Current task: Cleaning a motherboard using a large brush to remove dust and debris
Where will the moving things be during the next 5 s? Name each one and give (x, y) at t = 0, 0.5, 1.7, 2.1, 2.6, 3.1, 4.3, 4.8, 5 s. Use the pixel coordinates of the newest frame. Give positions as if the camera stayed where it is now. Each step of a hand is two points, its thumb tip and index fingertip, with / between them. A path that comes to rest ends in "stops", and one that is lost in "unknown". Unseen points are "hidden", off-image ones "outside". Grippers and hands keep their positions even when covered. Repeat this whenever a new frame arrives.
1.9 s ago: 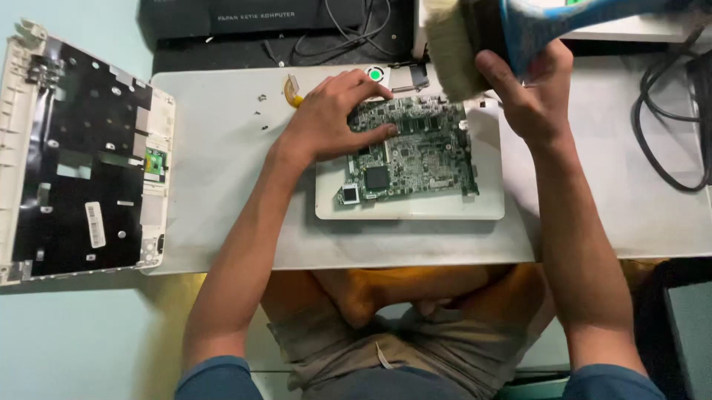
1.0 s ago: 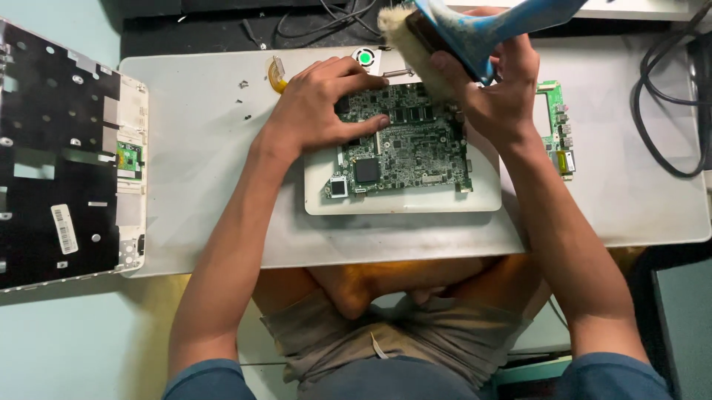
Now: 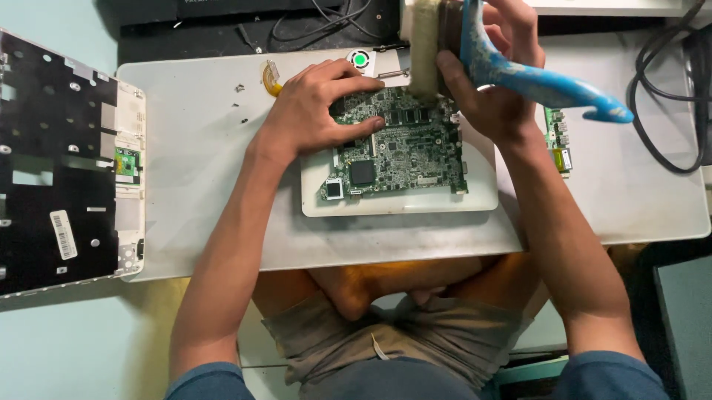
large blue-handled brush: (487, 58) (487, 53) (478, 68) (471, 64) (470, 63) (509, 20) (463, 61) (456, 60) (455, 64)
left hand: (381, 122)/(381, 87) (381, 122)/(382, 86) (409, 171)/(396, 85) (408, 169)/(395, 84) (408, 171)/(394, 82) (408, 172)/(394, 81) (407, 169)/(386, 79) (408, 170)/(382, 85) (407, 171)/(380, 84)
right hand: (444, 52)/outside (447, 46)/outside (442, 69)/(470, 10) (432, 62)/(470, 3) (431, 60)/(476, 0) (503, 32)/outside (457, 62)/(455, 48) (443, 54)/(443, 58) (455, 60)/(446, 57)

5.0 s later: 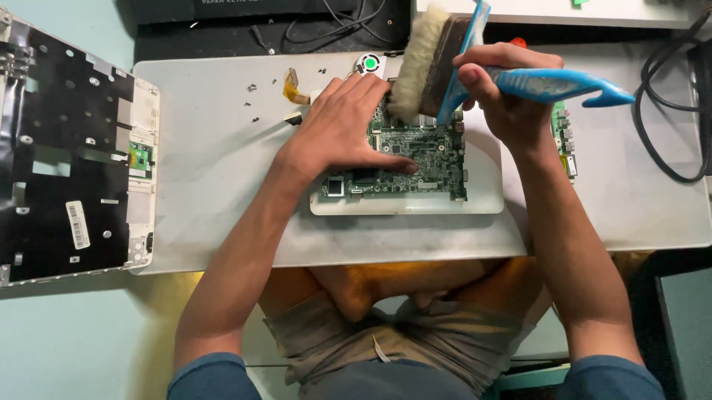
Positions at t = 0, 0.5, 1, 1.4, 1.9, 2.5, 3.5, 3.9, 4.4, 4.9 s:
large blue-handled brush: (467, 69) (465, 63) (464, 66) (467, 70) (462, 79) (470, 66) (504, 69) (488, 58) stops
right hand: (468, 65)/(458, 63) (457, 61)/(455, 66) (466, 60)/(455, 63) (459, 62)/(452, 70) (460, 78)/(449, 85) (468, 61)/(461, 66) (510, 45)/(498, 55) (454, 85)/(457, 34) (469, 71)/(462, 31) (470, 60)/(472, 31)

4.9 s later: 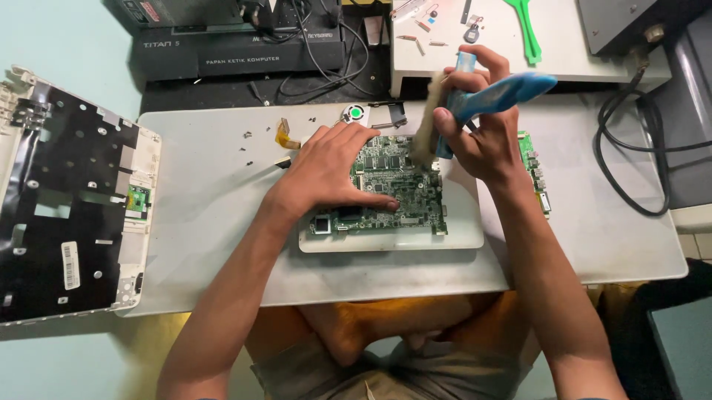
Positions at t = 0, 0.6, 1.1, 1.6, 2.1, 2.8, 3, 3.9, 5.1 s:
large blue-handled brush: (458, 109) (459, 119) (442, 125) (458, 115) (450, 128) (467, 122) (458, 128) (455, 141) (472, 130)
left hand: (393, 209)/(380, 134) (393, 211)/(381, 135) (392, 208)/(379, 136) (394, 212)/(380, 135) (393, 208)/(380, 134) (394, 211)/(381, 136) (394, 211)/(381, 136) (397, 212)/(381, 135) (400, 196)/(380, 135)
right hand: (439, 112)/(441, 87) (442, 129)/(429, 113) (426, 134)/(409, 118) (444, 121)/(429, 108) (439, 135)/(420, 122) (459, 112)/(448, 99) (447, 120)/(438, 106) (440, 146)/(426, 125) (463, 131)/(454, 115)

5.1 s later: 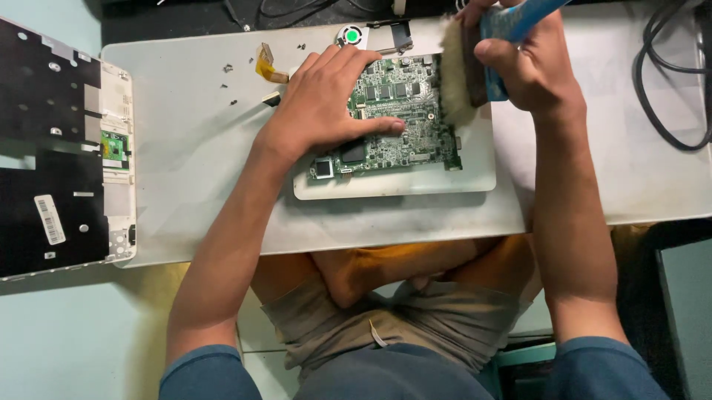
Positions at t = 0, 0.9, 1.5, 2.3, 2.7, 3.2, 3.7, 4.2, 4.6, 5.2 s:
large blue-handled brush: (492, 47) (474, 68) (467, 66) (444, 119) (438, 104) (465, 79) (467, 95) (490, 95) (511, 57) (512, 55)
green laptop motherboard: (387, 116) (389, 105) (390, 105) (384, 107) (383, 108) (387, 107) (387, 105) (387, 107) (392, 101) (392, 99)
left hand: (404, 131)/(381, 59) (364, 64)/(368, 56) (363, 63)/(369, 56) (364, 64)/(371, 56) (364, 64)/(371, 56) stops
right hand: (480, 47)/(470, 27) (454, 81)/(444, 57) (450, 68)/(432, 36) (429, 124)/(399, 118) (421, 107)/(398, 97) (452, 76)/(432, 58) (464, 97)/(427, 87) (476, 96)/(443, 87) (505, 43)/(489, 21) (507, 37)/(498, 25)

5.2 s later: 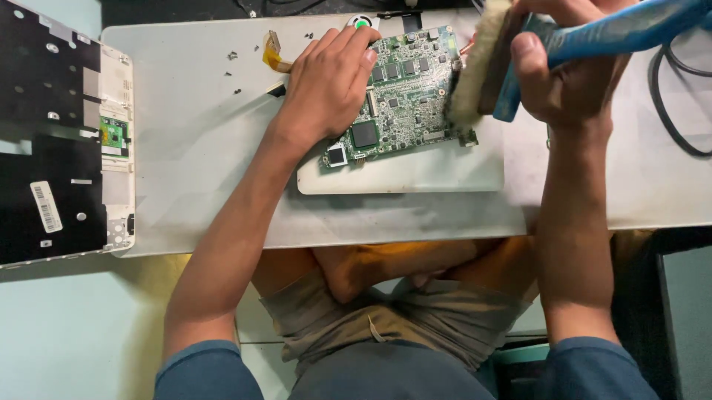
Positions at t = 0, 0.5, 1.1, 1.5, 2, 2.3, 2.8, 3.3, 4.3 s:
large blue-handled brush: (528, 53) (463, 59) (437, 99) (452, 86) (443, 106) (456, 89) (487, 79) (499, 51) (449, 69)
right hand: (525, 34)/(514, 21) (453, 68)/(473, 43) (411, 124)/(435, 88) (431, 111)/(444, 80) (418, 140)/(425, 114) (442, 104)/(476, 91) (470, 84)/(472, 77) (502, 50)/(501, 34) (416, 87)/(433, 61)

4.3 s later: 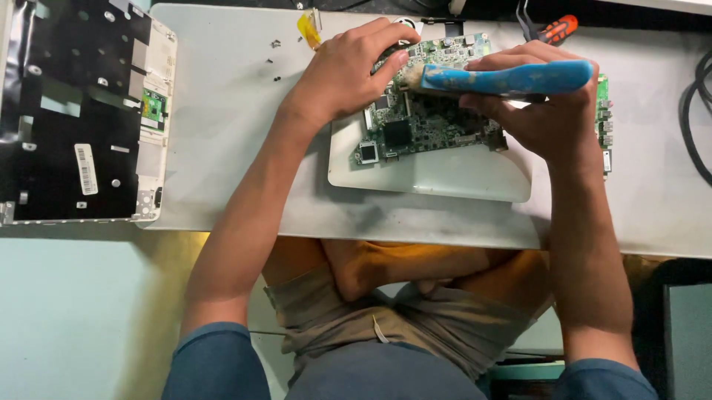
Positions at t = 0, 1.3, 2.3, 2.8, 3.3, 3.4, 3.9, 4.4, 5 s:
large blue-handled brush: (489, 80) (429, 98) (420, 98) (405, 104) (423, 86) (414, 96) (467, 42) (400, 112) (446, 67)
right hand: (455, 94)/(475, 71) (423, 141)/(480, 116) (407, 120)/(436, 104) (390, 139)/(434, 125) (402, 110)/(425, 83) (401, 124)/(444, 110) (439, 56)/(503, 56) (397, 125)/(404, 93) (423, 85)/(450, 71)

